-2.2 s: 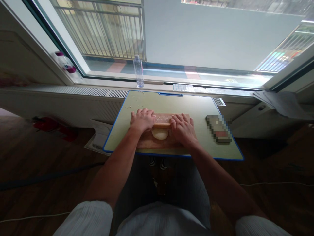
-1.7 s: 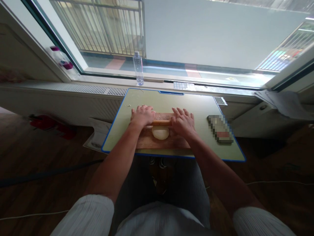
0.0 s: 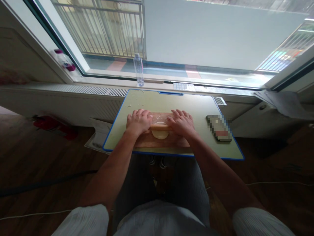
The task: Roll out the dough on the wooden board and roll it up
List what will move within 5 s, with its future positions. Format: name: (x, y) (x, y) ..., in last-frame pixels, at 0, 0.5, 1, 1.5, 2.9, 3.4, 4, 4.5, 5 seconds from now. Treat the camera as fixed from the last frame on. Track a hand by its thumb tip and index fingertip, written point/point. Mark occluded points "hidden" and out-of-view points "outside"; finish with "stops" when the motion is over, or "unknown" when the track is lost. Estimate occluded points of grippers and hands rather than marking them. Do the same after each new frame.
left hand: (151, 116)/(150, 113) (150, 120)/(150, 117) (152, 115)/(151, 112) (151, 112)/(151, 110) (151, 116)/(149, 115) (151, 118)/(149, 115) (152, 112)/(147, 112) (149, 111)/(145, 111) (142, 118)/(135, 125)
right hand: (169, 117)/(172, 110) (170, 121)/(173, 113) (167, 117)/(170, 112) (166, 113)/(172, 112) (165, 119)/(172, 116) (166, 119)/(173, 117) stops

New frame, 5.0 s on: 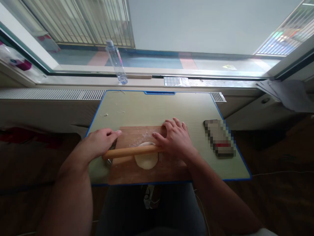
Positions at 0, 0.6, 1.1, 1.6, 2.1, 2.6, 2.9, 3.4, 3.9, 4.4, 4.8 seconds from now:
wooden rolling pin: (141, 150) (144, 148) (149, 146) (150, 139) (150, 143) (149, 145) (150, 141) (149, 137) (149, 142) (149, 150) (149, 154)
left hand: (121, 132)/(114, 142) (131, 135)/(129, 136) (134, 134)/(138, 129) (138, 126)/(139, 121) (138, 131)/(139, 124) (136, 135)/(138, 129) (137, 130)/(140, 125) (137, 125)/(138, 120) (136, 130)/(138, 124) (135, 140)/(137, 134) (134, 146)/(136, 138)
right hand: (153, 132)/(161, 129) (156, 133)/(163, 127) (160, 133)/(167, 125) (157, 125)/(165, 118) (160, 131)/(167, 122) (161, 136)/(168, 125) (158, 131)/(166, 120) (157, 124)/(167, 115) (160, 130)/(167, 120) (162, 142)/(168, 130) (161, 146)/(168, 135)

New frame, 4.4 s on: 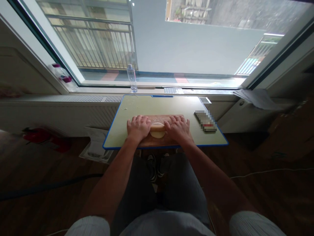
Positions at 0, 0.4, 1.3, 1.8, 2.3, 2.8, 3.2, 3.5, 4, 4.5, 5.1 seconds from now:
left hand: (149, 120)/(148, 119) (148, 123)/(148, 121) (149, 114)/(148, 113) (149, 114)/(147, 112) (149, 119)/(148, 117) (149, 125)/(148, 122) (149, 130)/(148, 123) (149, 133)/(148, 126) (147, 128)/(148, 123) (153, 123)/(150, 117) (153, 120)/(150, 116)
right hand: (166, 121)/(170, 117) (166, 123)/(170, 119) (162, 115)/(167, 110) (163, 114)/(168, 110) (165, 119)/(169, 115) (166, 125)/(171, 121) (168, 131)/(173, 123) (169, 130)/(171, 125) (168, 126)/(170, 118) (163, 124)/(167, 117) (161, 122)/(164, 116)

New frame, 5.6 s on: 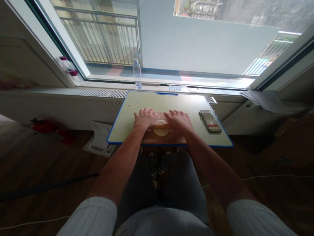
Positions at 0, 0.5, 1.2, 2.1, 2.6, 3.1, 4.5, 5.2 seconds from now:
wooden rolling pin: (161, 127) (161, 125) (161, 124) (162, 131) (162, 132) (161, 128) (161, 119) (161, 122)
left hand: (156, 114)/(154, 112) (154, 110)/(153, 110) (153, 109)/(153, 111) (154, 120)/(154, 118) (155, 128)/(154, 122) (153, 119)/(153, 116) (156, 108)/(154, 109) (155, 111)/(154, 113)
right hand: (166, 118)/(164, 114) (166, 110)/(170, 109) (166, 110)/(171, 109) (169, 121)/(174, 116) (170, 122)/(174, 118) (168, 118)/(172, 114) (163, 108)/(170, 107) (166, 112)/(170, 115)

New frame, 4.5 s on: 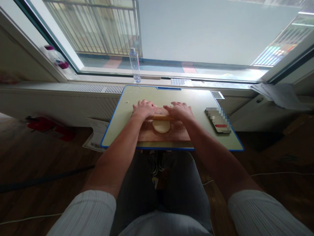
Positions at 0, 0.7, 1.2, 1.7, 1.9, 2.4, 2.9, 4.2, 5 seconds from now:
wooden rolling pin: (161, 117) (161, 121) (161, 123) (161, 129) (162, 131) (161, 125) (161, 121) (161, 121) (161, 124)
left hand: (156, 105)/(154, 106) (155, 109)/(154, 111) (155, 111)/(154, 110) (154, 120)/(154, 115) (154, 124)/(154, 118) (154, 114)/(154, 112) (155, 108)/(153, 108) (154, 107)/(153, 108) (154, 112)/(153, 112)
right hand: (165, 105)/(172, 104) (168, 110)/(172, 113) (166, 111)/(171, 109) (169, 121)/(174, 113) (169, 123)/(175, 115) (166, 117)/(169, 113) (164, 108)/(171, 107) (165, 107)/(173, 106) (166, 114)/(173, 109)

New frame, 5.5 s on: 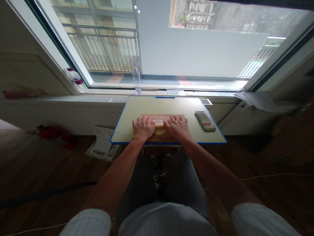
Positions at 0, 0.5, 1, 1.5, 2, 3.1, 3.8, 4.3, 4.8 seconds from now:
wooden rolling pin: (159, 128) (160, 131) (160, 134) (160, 130) (160, 127) (160, 124) (160, 123) (160, 120) (159, 120)
left hand: (153, 121)/(152, 121) (153, 128)/(151, 121) (153, 132)/(151, 124) (153, 124)/(151, 120) (152, 121)/(151, 118) (154, 116)/(154, 113) (154, 113)/(153, 111) (153, 109)/(152, 109) (152, 108)/(151, 108)
right hand: (165, 121)/(169, 117) (166, 128)/(172, 121) (168, 133)/(173, 124) (167, 125)/(171, 121) (167, 122)/(169, 119) (166, 118)/(168, 114) (164, 115)/(168, 110) (165, 112)/(169, 108) (166, 110)/(169, 107)

